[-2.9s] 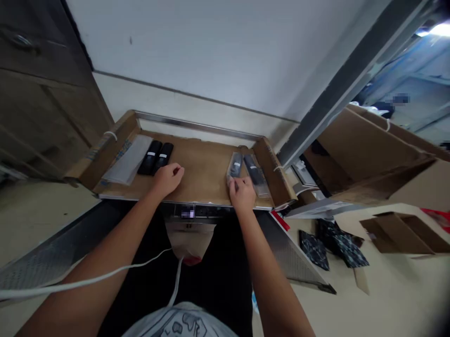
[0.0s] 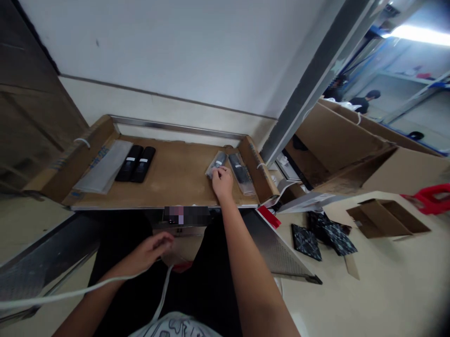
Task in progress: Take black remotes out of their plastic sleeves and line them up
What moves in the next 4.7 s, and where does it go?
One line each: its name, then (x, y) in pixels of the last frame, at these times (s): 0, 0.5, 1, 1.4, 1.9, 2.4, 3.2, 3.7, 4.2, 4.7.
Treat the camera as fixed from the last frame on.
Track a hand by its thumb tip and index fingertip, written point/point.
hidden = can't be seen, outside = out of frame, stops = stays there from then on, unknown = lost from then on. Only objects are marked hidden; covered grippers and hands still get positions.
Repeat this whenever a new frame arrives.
black remote: (219, 163) (208, 166) (208, 166) (206, 164) (197, 161) (178, 158) (177, 155) (177, 156) (179, 154) (181, 160)
clear plastic sleeve: (216, 165) (209, 168) (209, 168) (207, 167) (199, 165) (182, 161) (182, 157) (182, 158) (184, 156) (187, 162)
left hand: (171, 244)/(174, 241) (172, 224)/(175, 221) (176, 223)/(178, 212) (177, 226)/(179, 229) (198, 156)/(203, 159) (175, 150)/(179, 149) (168, 148)/(177, 145) (170, 148)/(178, 145) (171, 146)/(182, 143) (160, 149)/(172, 146)
right hand: (215, 170)/(212, 173) (219, 169)/(212, 174) (220, 169)/(215, 178) (219, 168)/(214, 177) (215, 169)/(210, 174) (209, 173)/(207, 174) (203, 168)/(204, 167) (205, 170)/(206, 168) (199, 169)/(197, 165) (203, 168)/(202, 167)

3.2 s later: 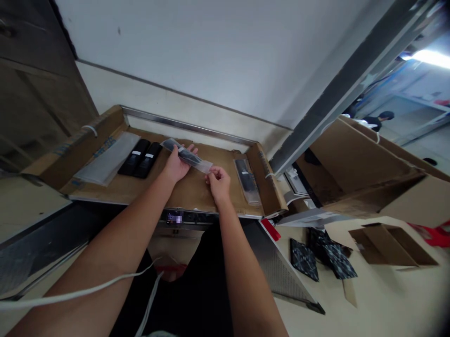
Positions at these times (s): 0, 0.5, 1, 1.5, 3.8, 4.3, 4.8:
black remote: (183, 154) (183, 155) (185, 154) (188, 160) (203, 165) (167, 161) (158, 161)
clear plastic sleeve: (188, 156) (188, 157) (190, 156) (193, 162) (121, 136) (131, 207) (130, 207)
left hand: (175, 145)/(184, 144) (177, 145)/(185, 144) (179, 144)/(190, 142) (166, 146)/(179, 144) (74, 119)/(86, 124) (131, 161)/(134, 170) (130, 163)/(134, 169)
right hand: (208, 171)/(210, 170) (211, 173)/(212, 171) (204, 171)/(203, 167) (209, 171)/(207, 169) (215, 170)/(214, 168) (169, 167)/(173, 164) (162, 169)/(159, 167)

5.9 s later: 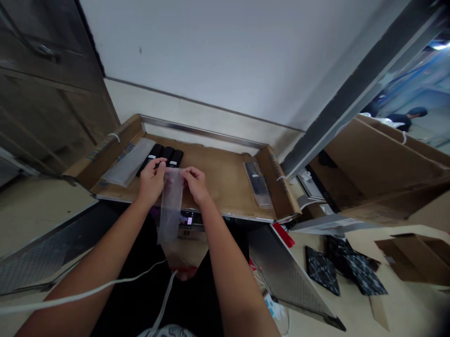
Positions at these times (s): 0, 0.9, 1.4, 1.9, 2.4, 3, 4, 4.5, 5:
clear plastic sleeve: (171, 206) (169, 206) (171, 193) (183, 189) (186, 188) (144, 164) (133, 160) stops
clear plastic sleeve: (258, 184) (258, 184) (258, 184) (258, 184) (258, 184) (258, 184) (258, 184) (258, 184) (251, 178)
left hand: (166, 163)/(168, 160) (170, 166)/(166, 162) (180, 173)/(173, 162) (180, 186)/(177, 171) (180, 197)/(177, 175) (133, 169)/(133, 156) (116, 179)/(121, 174) (190, 188)/(193, 183) (198, 177)/(200, 178)
right hand: (182, 171)/(183, 175) (182, 170)/(182, 175) (196, 164)/(193, 170) (212, 165)/(206, 167) (215, 166)/(209, 166) (209, 166)/(207, 166) (207, 167)/(205, 166) (211, 168)/(209, 169) (245, 181)/(255, 176)

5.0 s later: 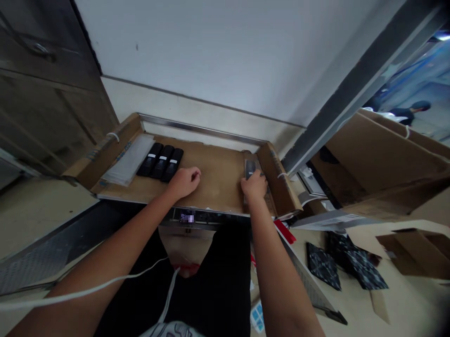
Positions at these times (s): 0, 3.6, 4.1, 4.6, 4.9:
black remote: (251, 171) (220, 180) (215, 183) (218, 180) (217, 159)
clear plastic sleeve: (252, 175) (220, 190) (218, 192) (218, 186) (217, 162)
right hand: (245, 179)/(255, 173) (213, 178)/(215, 177) (210, 188)/(209, 181) (213, 185)/(211, 179) (212, 183)/(214, 176)

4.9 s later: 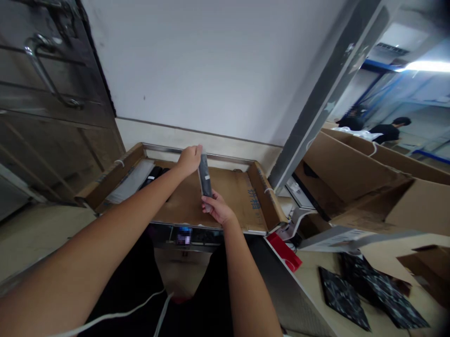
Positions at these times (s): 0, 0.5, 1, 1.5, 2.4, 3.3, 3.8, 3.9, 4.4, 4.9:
black remote: (205, 178) (209, 176) (212, 179) (218, 181) stops
clear plastic sleeve: (205, 181) (208, 174) (216, 161) (167, 139) (188, 194) (183, 195) (182, 200) (184, 204) (164, 168) (136, 179)
left hand: (201, 145)/(201, 158) (214, 140)/(211, 155) unknown
right hand: (202, 199)/(205, 193) (202, 199)/(205, 193) (201, 199)/(204, 192) (206, 193)/(212, 193) stops

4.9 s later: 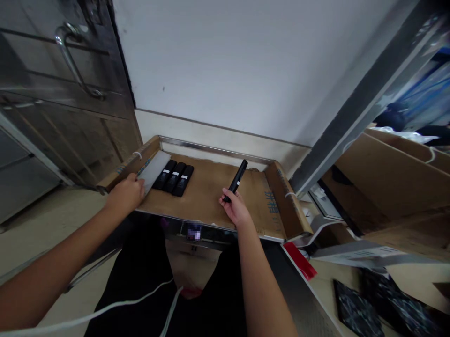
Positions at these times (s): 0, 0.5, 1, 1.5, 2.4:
black remote: (236, 180) (214, 180) (194, 180) stops
left hand: (143, 186)/(141, 188) (175, 205)/(178, 201) (186, 203)/(184, 207) stops
right hand: (224, 190)/(227, 191) (208, 186)/(211, 191) (192, 183)/(193, 188) (194, 180)/(197, 177) (210, 182)/(209, 181)

